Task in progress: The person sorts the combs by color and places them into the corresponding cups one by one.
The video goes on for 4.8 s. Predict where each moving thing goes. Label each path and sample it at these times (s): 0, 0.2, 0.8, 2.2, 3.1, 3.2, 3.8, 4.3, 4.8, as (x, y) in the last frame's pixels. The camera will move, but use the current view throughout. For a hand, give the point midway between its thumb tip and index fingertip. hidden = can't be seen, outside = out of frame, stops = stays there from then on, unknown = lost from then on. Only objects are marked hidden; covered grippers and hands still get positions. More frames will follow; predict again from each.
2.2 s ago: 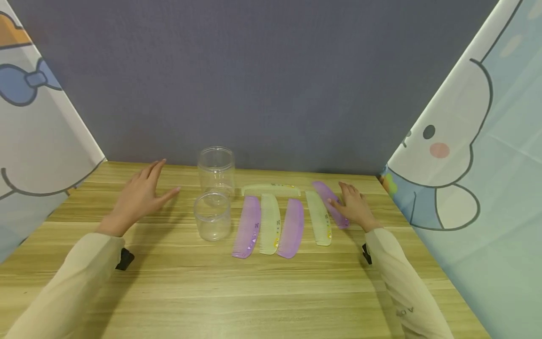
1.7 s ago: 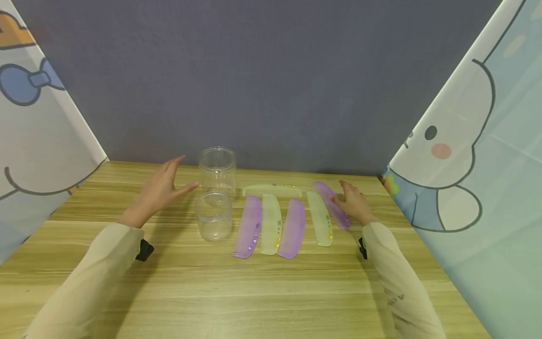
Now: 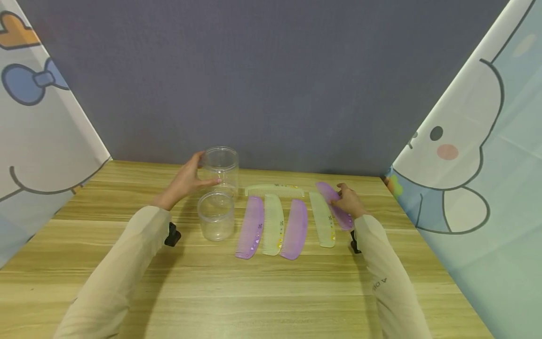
purple comb: (335, 206) (335, 205) (336, 205) (333, 192) (317, 183) (314, 182) (295, 176) (278, 170) (266, 159)
right hand: (336, 194) (336, 194) (338, 192) (339, 179) (322, 172) (319, 171) (300, 165) (283, 158) (270, 148)

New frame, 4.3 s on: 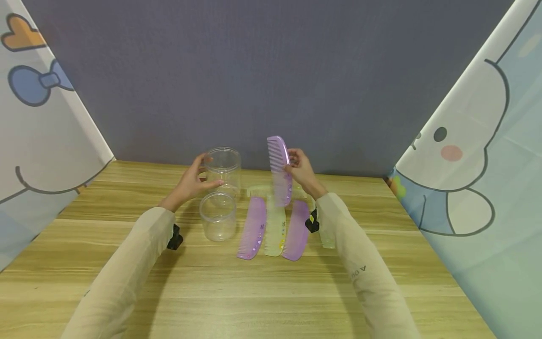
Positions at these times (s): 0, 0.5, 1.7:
purple comb: (280, 170) (268, 160) (255, 117)
right hand: (285, 159) (272, 148) (263, 110)

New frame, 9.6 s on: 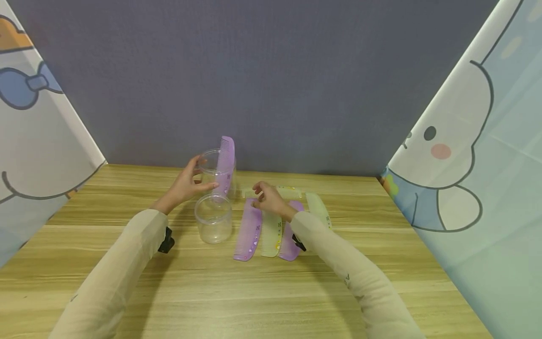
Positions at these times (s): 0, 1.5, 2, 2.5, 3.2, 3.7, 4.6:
purple comb: (249, 229) (249, 231) (249, 231) (249, 231) (249, 230) (249, 226) (248, 212)
right hand: (249, 199) (244, 209) (243, 210) (242, 208) (242, 205) (246, 198) (246, 180)

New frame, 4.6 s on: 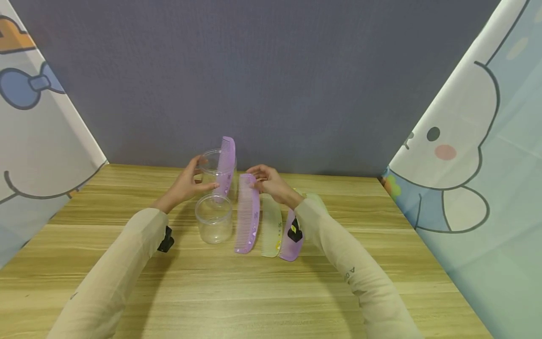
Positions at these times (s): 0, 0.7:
purple comb: (248, 213) (253, 181)
right hand: (247, 180) (255, 151)

